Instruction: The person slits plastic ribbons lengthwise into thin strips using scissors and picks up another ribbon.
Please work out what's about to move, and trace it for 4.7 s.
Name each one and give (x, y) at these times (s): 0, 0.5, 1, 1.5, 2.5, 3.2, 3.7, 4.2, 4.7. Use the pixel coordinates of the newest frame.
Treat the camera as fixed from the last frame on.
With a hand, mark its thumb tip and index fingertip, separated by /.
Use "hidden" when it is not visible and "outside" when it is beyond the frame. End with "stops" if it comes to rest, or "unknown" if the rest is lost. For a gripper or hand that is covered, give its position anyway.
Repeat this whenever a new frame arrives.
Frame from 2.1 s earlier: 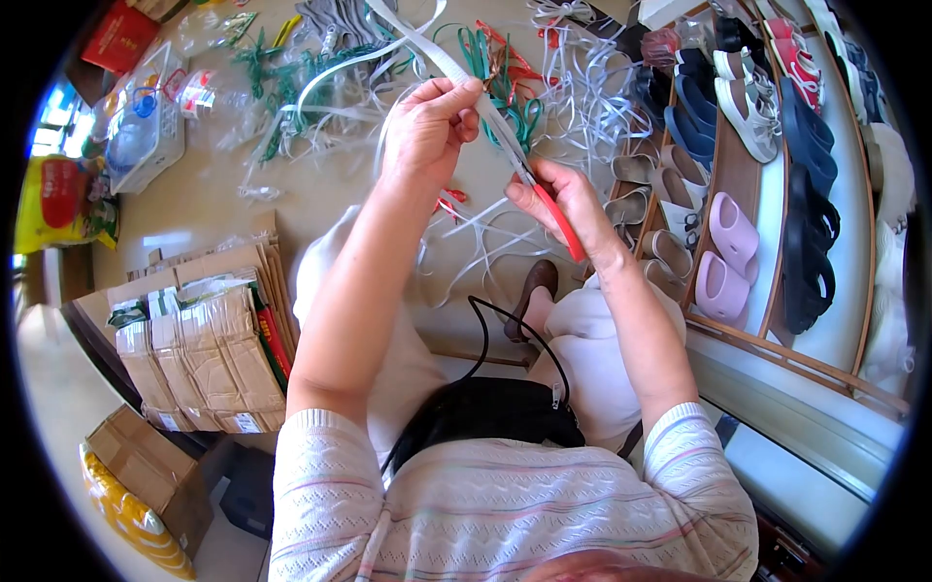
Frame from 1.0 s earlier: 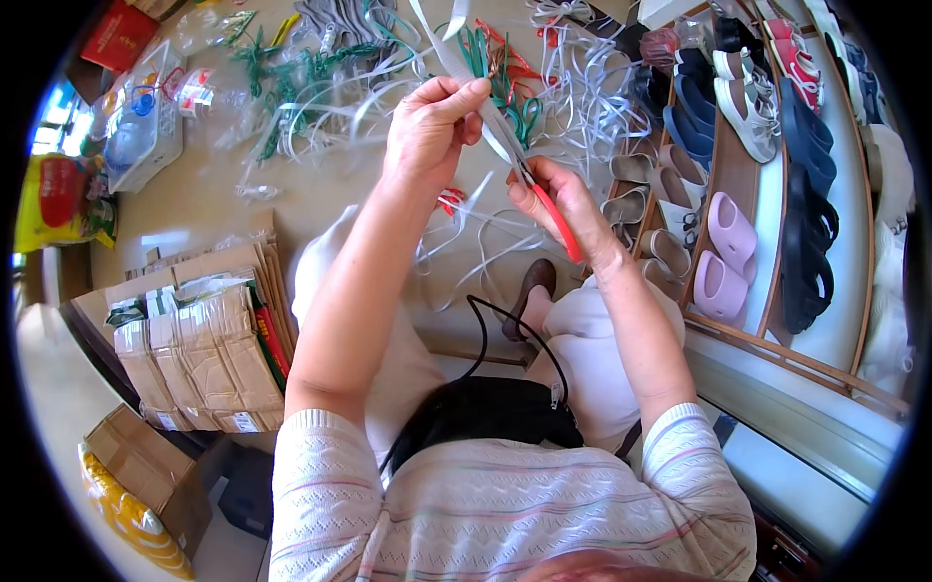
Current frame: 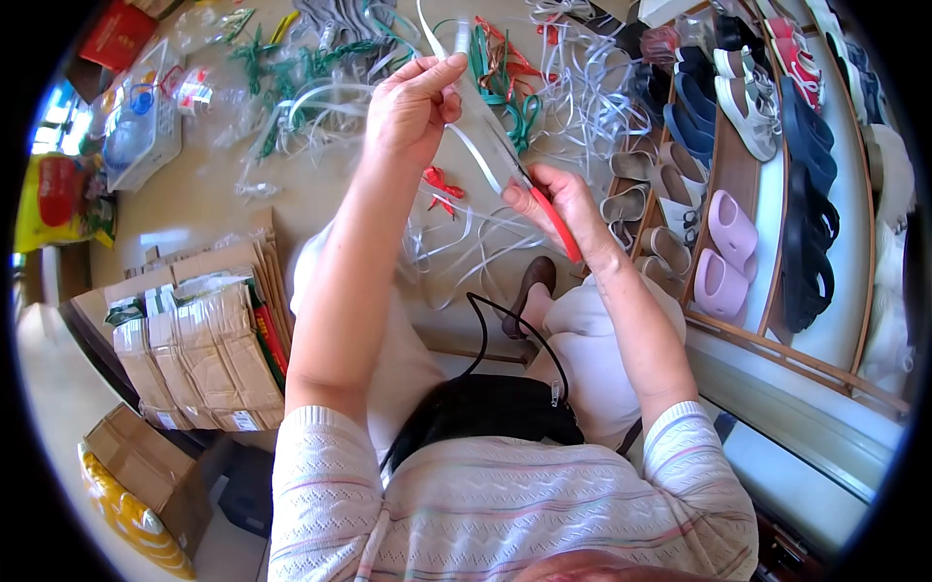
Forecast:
white plastic ribbon: (463, 79) (464, 79) (464, 69) (462, 70) (484, 100) (466, 74) (463, 71) (471, 73) (472, 76)
left hand: (458, 59)/(447, 68) (456, 59)/(443, 70) (471, 68)/(458, 79) (473, 72)/(458, 89) (474, 77)/(480, 86) (482, 84)/(477, 92) (477, 78)/(473, 85) (484, 83)/(480, 86) (480, 86)/(484, 82)

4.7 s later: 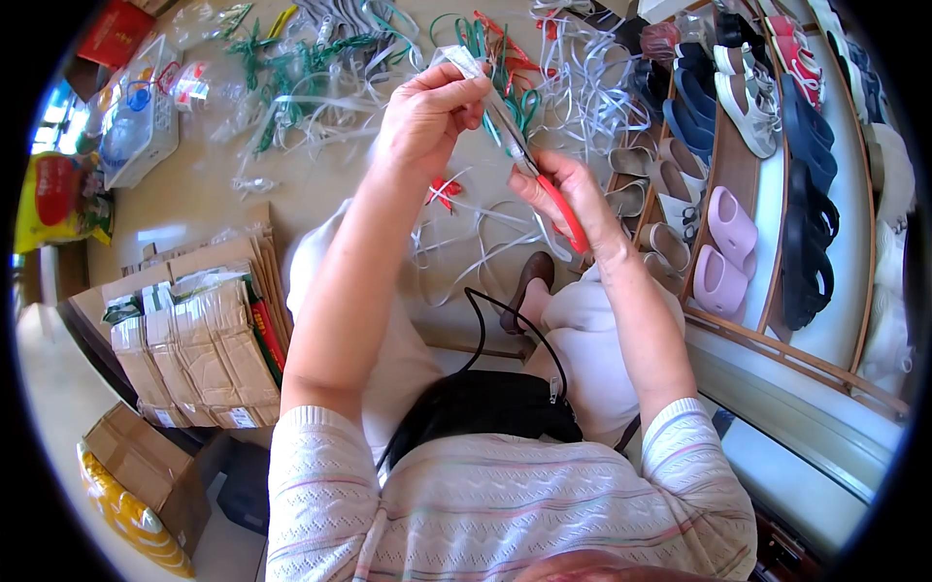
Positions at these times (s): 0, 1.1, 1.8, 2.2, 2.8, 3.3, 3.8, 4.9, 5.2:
white plastic ribbon: (472, 68) (481, 76) (499, 88) (500, 90) (506, 89) (499, 91) (486, 76) (483, 78) (462, 68)
left hand: (480, 79)/(483, 75) (482, 81)/(489, 86) (498, 99)/(495, 103) (509, 109)/(505, 104) (519, 119)/(520, 99) (493, 86)/(497, 92) (489, 86)/(490, 88) (491, 89)/(488, 97) (469, 70)/(475, 73)
right hand: (512, 183)/(513, 179) (519, 184)/(519, 185) (519, 179)/(527, 186) (516, 175)/(521, 178) (521, 169)/(519, 173) (521, 180)/(533, 193) (515, 183)/(528, 192) stops

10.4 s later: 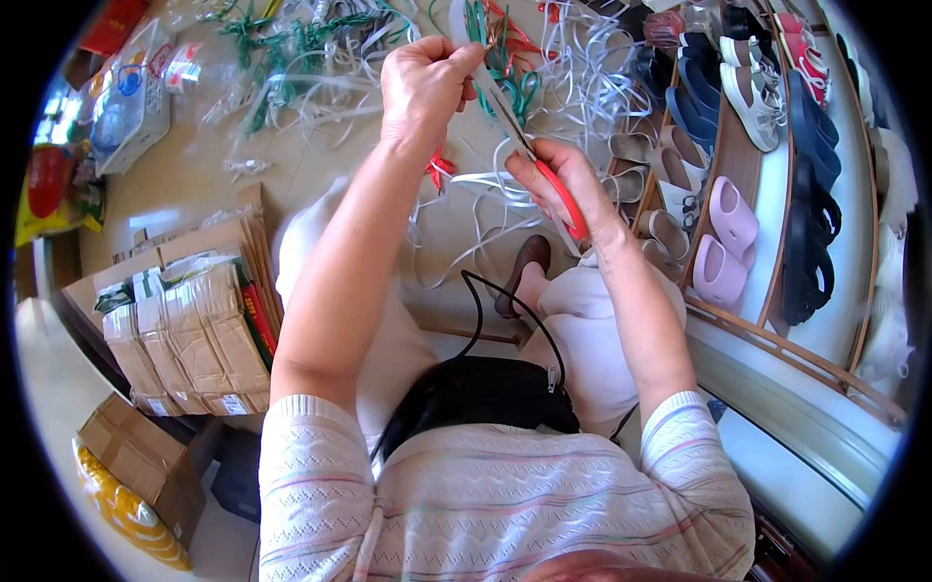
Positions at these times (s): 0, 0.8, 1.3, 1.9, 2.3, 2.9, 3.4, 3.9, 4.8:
white plastic ribbon: (466, 41) (458, 39) (469, 45) (470, 43) (447, 30) (476, 50) (459, 41) (473, 44) (472, 44)
left hand: (481, 48)/(475, 64) (473, 41)/(474, 57) (483, 51)/(482, 65) (481, 47)/(477, 58) (460, 32)/(456, 39) (486, 55)/(478, 66) (472, 43)/(466, 52) (482, 52)/(479, 58) (483, 50)/(478, 57)

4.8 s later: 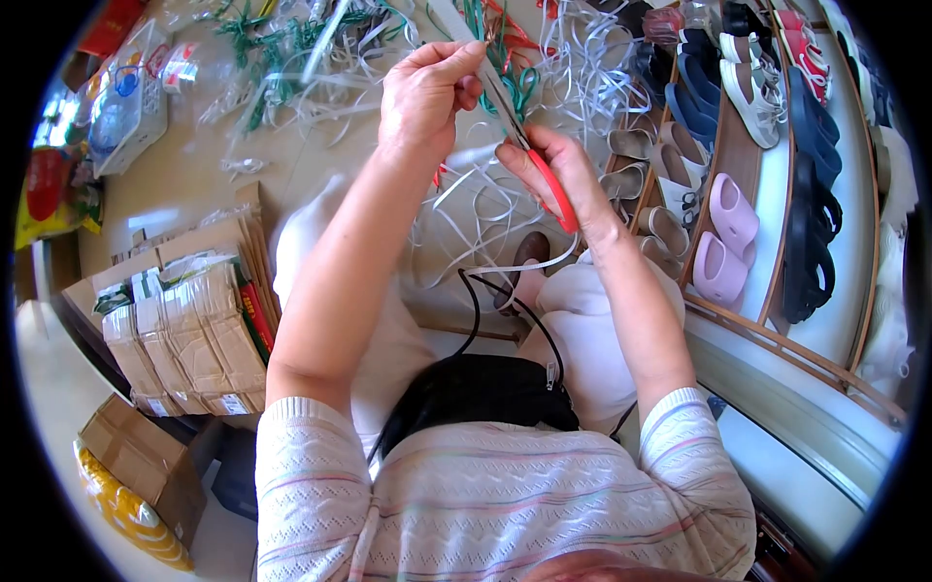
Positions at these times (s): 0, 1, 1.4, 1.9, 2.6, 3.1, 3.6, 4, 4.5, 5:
right hand: (499, 156)/(518, 169) (503, 152)/(509, 157) (501, 154)/(506, 158) (505, 150)/(516, 163) (518, 154)/(511, 162) (518, 146)/(510, 150) (513, 154)/(507, 159) (511, 153)/(511, 158) stops

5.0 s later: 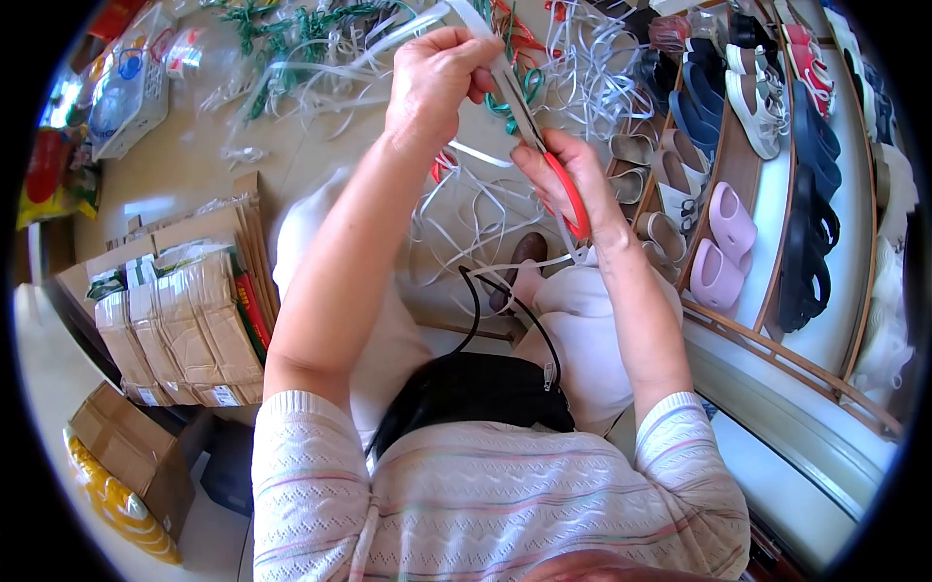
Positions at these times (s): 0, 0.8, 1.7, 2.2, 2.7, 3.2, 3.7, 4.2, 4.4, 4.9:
white plastic ribbon: (485, 32) (474, 33) (486, 32) (486, 38) (490, 42) (483, 40) (486, 40) (485, 33) (476, 30) (487, 55)
left hand: (498, 39)/(491, 49) (459, 16)/(466, 19) (495, 39)/(490, 43) (484, 32)/(481, 37) (502, 51)/(500, 43) (496, 50)/(496, 41) (499, 46)/(500, 42) (499, 42)/(496, 54) (492, 36)/(491, 50) (496, 39)/(482, 58)

